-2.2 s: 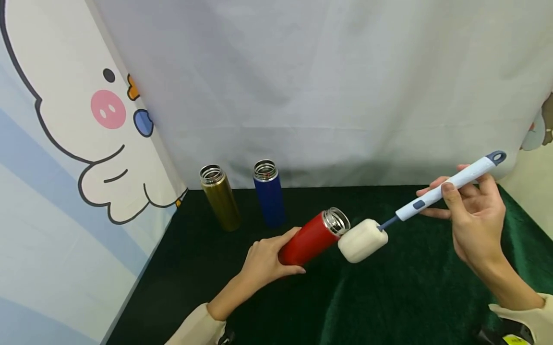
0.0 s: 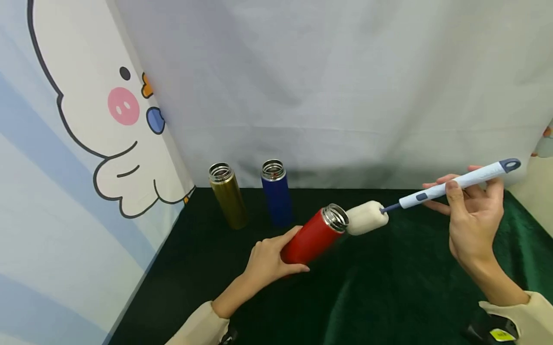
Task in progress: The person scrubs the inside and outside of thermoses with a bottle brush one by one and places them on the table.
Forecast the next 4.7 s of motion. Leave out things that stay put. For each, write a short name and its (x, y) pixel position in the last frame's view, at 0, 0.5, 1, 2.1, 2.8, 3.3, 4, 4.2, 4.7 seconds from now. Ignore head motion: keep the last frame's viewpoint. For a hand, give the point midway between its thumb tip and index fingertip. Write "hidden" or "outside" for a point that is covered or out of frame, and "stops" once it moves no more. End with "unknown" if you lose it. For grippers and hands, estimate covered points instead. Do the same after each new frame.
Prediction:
red thermos: (314, 236) (313, 242) (321, 240) (322, 238) (318, 227) (325, 247) (316, 233) (318, 238) (324, 245)
sponge bottle brush with light blue handle: (428, 195) (421, 196) (377, 204) (370, 213) (379, 244) (370, 202) (376, 248) (371, 233) (365, 206)
left hand: (302, 242) (308, 242) (313, 236) (314, 234) (310, 225) (318, 242) (307, 224) (310, 229) (313, 236)
right hand: (443, 173) (441, 180) (397, 197) (387, 204) (384, 212) (384, 201) (383, 218) (382, 211) (381, 200)

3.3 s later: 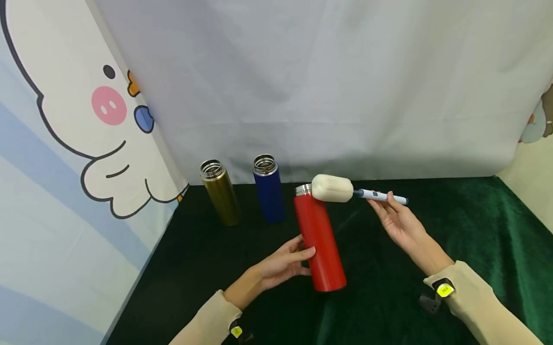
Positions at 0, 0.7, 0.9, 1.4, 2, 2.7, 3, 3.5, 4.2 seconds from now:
red thermos: (319, 240) (310, 226) (312, 231) (318, 238) (310, 228) (318, 237) (311, 226) (321, 234) (315, 225)
sponge bottle brush with light blue handle: (363, 194) (370, 239) (365, 224) (358, 198) (368, 237) (355, 190) (361, 230) (357, 208) (365, 233)
left hand: (312, 235) (301, 218) (304, 222) (307, 229) (303, 221) (309, 224) (302, 218) (309, 221) (304, 216)
right hand: (377, 192) (376, 209) (375, 202) (374, 191) (378, 210) (371, 191) (370, 207) (369, 195) (371, 205)

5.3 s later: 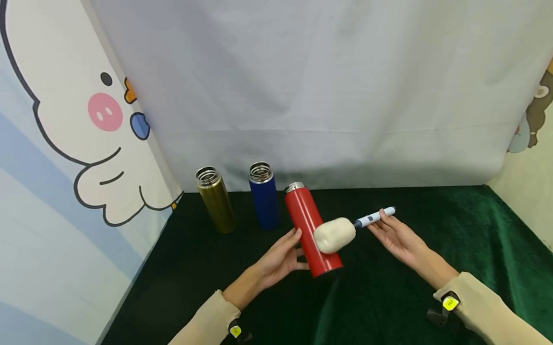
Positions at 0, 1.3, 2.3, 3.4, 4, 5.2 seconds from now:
red thermos: (313, 231) (310, 227) (316, 234) (316, 231) (319, 238) (321, 239)
sponge bottle brush with light blue handle: (359, 224) (369, 226) (366, 228) (370, 228) (355, 197) (354, 202)
left hand: (300, 223) (302, 222) (306, 223) (303, 223) (307, 228) (310, 230)
right hand: (371, 208) (385, 202) (380, 204) (385, 208) (372, 190) (368, 188)

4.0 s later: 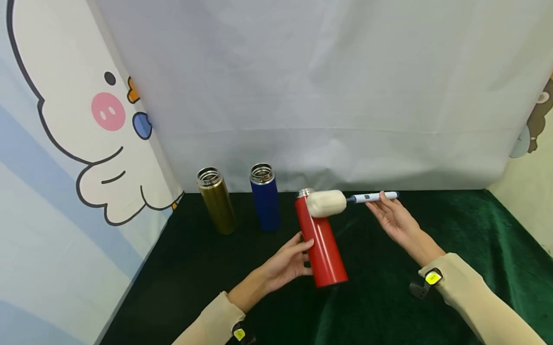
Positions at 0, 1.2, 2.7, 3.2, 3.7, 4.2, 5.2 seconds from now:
sponge bottle brush with light blue handle: (356, 199) (355, 204) (350, 200) (373, 242) (347, 195) (371, 238) (357, 210)
right hand: (373, 193) (369, 190) (368, 194) (379, 215) (363, 191) (378, 213) (373, 203)

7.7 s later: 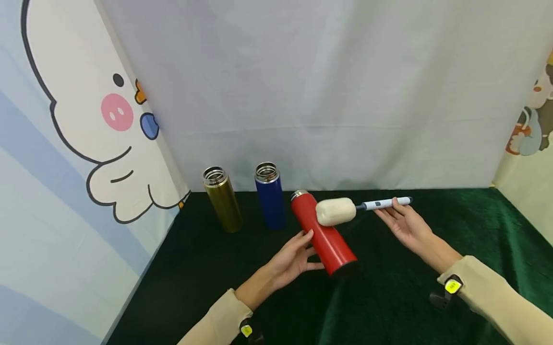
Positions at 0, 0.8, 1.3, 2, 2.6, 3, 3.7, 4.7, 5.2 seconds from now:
red thermos: (323, 234) (332, 247) (321, 229) (326, 240) (320, 230) (331, 242) (322, 226) (326, 234) (322, 227)
sponge bottle brush with light blue handle: (365, 207) (360, 189) (380, 235) (361, 198) (381, 237) (368, 192) (378, 237) (366, 206) (376, 230)
left hand: (311, 224) (320, 232) (309, 220) (313, 230) (309, 222) (317, 229) (310, 220) (316, 226) (310, 220)
right hand: (382, 195) (375, 181) (383, 210) (372, 190) (382, 212) (379, 186) (381, 211) (380, 196) (383, 206)

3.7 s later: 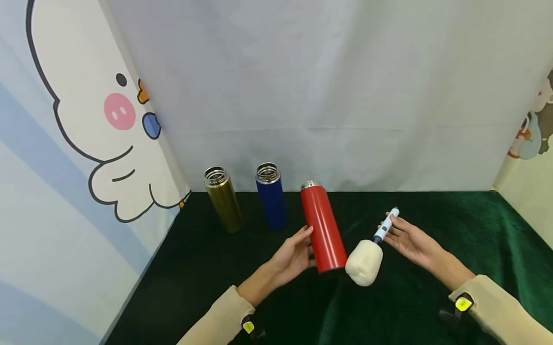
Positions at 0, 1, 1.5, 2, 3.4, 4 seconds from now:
red thermos: (322, 227) (326, 234) (321, 228) (325, 242) (300, 233) (301, 237)
sponge bottle brush with light blue handle: (378, 239) (366, 207) (375, 231) (354, 187) (368, 246) (376, 244)
left hand: (311, 221) (316, 227) (310, 221) (316, 229) (292, 225) (293, 230)
right hand: (380, 212) (380, 198) (383, 208) (373, 186) (378, 213) (385, 212)

